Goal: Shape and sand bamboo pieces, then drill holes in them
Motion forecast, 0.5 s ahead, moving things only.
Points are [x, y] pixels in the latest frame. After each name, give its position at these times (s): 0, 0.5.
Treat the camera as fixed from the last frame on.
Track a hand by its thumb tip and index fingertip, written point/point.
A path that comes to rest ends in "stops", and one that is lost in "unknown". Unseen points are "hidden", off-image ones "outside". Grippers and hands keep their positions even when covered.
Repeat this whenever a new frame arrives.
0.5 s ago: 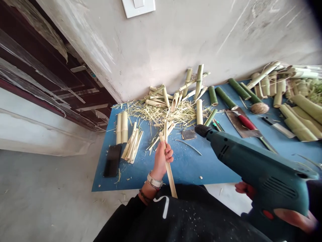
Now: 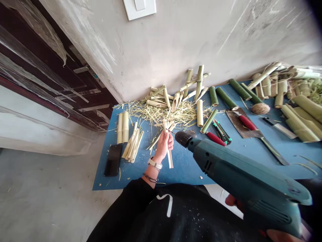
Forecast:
pale flat bamboo strip: [168, 146] [186, 161]
left hand: [169, 132]/[171, 134] [189, 146]/[187, 147]

